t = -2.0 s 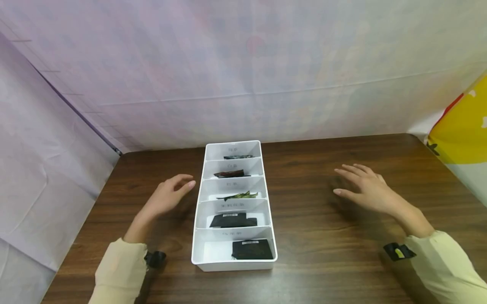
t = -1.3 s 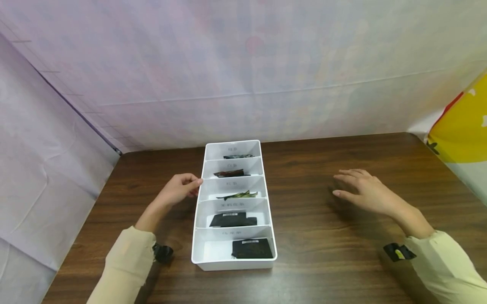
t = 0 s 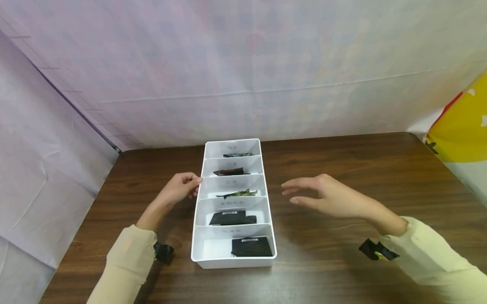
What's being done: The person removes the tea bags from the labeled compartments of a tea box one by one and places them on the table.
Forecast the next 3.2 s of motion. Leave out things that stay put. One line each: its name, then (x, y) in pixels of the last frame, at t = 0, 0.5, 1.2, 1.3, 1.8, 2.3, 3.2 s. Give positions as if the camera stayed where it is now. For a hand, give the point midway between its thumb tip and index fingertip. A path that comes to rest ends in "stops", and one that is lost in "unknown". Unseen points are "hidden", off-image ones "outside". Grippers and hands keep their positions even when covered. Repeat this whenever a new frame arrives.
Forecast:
green-labeled tea bag: (251, 247) (251, 247) (249, 247) (249, 247) (250, 248) (250, 252) (248, 218)
right hand: (292, 193) (272, 235) (271, 255) (271, 255) (272, 254) (273, 253) (275, 199)

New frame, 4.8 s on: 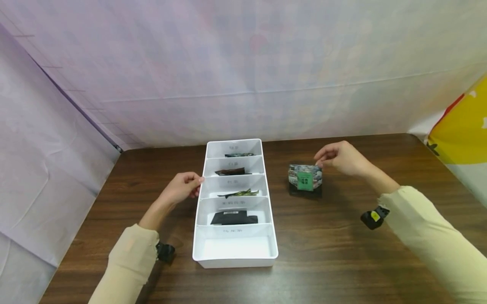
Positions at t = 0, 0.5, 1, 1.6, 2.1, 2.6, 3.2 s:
green-labeled tea bag: (305, 180) (303, 181) (299, 188) (299, 188) (297, 187) (293, 175) (289, 163)
right hand: (322, 162) (321, 162) (320, 166) (309, 183) (306, 185) (303, 175) (299, 164)

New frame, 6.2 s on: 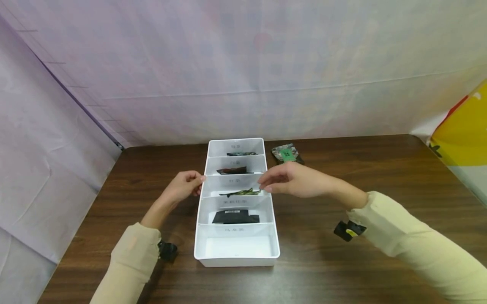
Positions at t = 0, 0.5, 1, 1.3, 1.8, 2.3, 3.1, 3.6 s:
right hand: (268, 187) (256, 212) (254, 220) (255, 222) (254, 222) (257, 220) (260, 205) unknown

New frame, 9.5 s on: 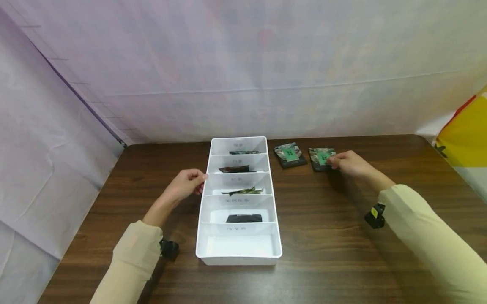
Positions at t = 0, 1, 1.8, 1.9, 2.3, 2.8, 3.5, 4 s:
right hand: (333, 159) (329, 152) (332, 151) (332, 151) (332, 151) (323, 148) (307, 152) (294, 162)

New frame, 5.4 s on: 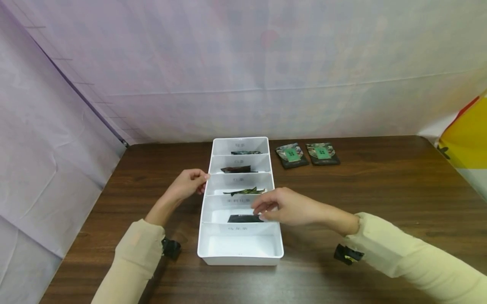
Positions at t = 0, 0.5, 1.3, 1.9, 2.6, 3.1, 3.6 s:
red-labeled tea bag: (245, 219) (245, 219) (245, 219) (248, 222) (254, 214) (259, 199) hidden
right hand: (263, 211) (262, 216) (265, 222) (268, 219) (271, 203) (277, 184) unknown

